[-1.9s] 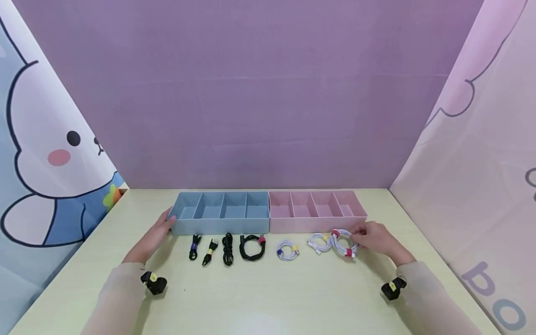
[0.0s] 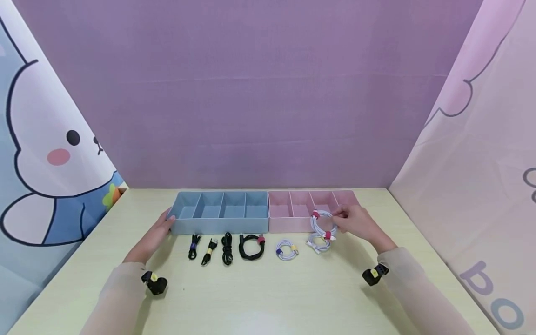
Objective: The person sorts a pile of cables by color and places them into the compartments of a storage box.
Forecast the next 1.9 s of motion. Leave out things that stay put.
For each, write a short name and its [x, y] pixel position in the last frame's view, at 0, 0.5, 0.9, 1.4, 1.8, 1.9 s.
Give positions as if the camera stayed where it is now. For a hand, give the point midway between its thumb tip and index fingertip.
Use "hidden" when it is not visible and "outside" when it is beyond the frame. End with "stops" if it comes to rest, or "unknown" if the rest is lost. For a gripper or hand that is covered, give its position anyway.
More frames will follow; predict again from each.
white coiled cable with red ties: [324, 225] [318, 220] [312, 217] [308, 214] [304, 211] [302, 210]
right hand: [330, 219] [326, 214] [319, 212] [316, 210] [311, 206] [309, 206]

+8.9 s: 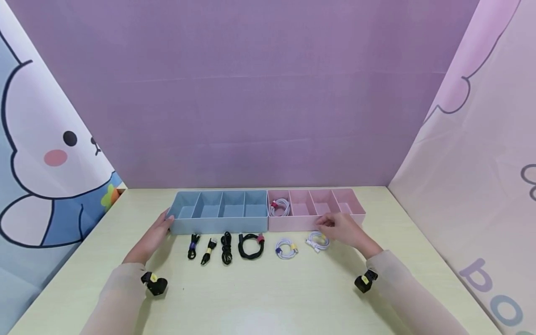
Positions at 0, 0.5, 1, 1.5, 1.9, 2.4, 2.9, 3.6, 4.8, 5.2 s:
white coiled cable with yellow tie: [318, 241] [318, 241] [318, 241] [317, 242] [317, 242] [317, 243] [316, 241] [314, 238] [309, 228] [307, 223]
right hand: [316, 227] [321, 233] [322, 235] [323, 238] [322, 240] [320, 238] [319, 236] [317, 233] [314, 223] [311, 219]

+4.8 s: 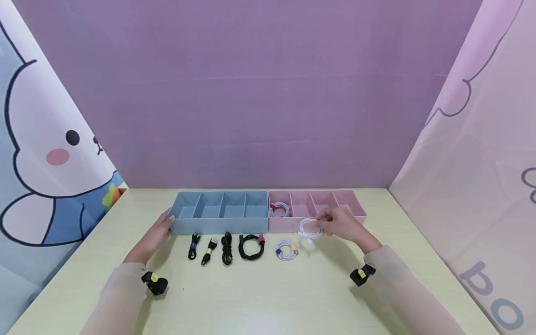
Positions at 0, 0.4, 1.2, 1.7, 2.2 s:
white coiled cable with yellow tie: [310, 229] [308, 224] [299, 214] [293, 210] [289, 207]
right hand: [314, 224] [311, 220] [302, 210] [296, 206] [292, 203]

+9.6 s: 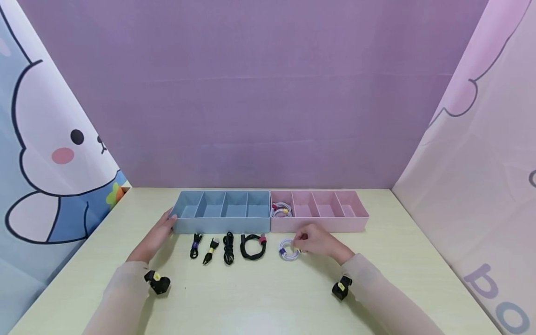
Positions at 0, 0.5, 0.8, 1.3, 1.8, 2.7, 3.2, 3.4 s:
white coiled cable with blue and yellow ties: [290, 249] [289, 247] [289, 243] [288, 236] [288, 229] [287, 213] [286, 207] [286, 204]
right hand: [292, 247] [292, 243] [293, 238] [292, 234] [294, 227] [292, 212] [291, 206] [290, 203]

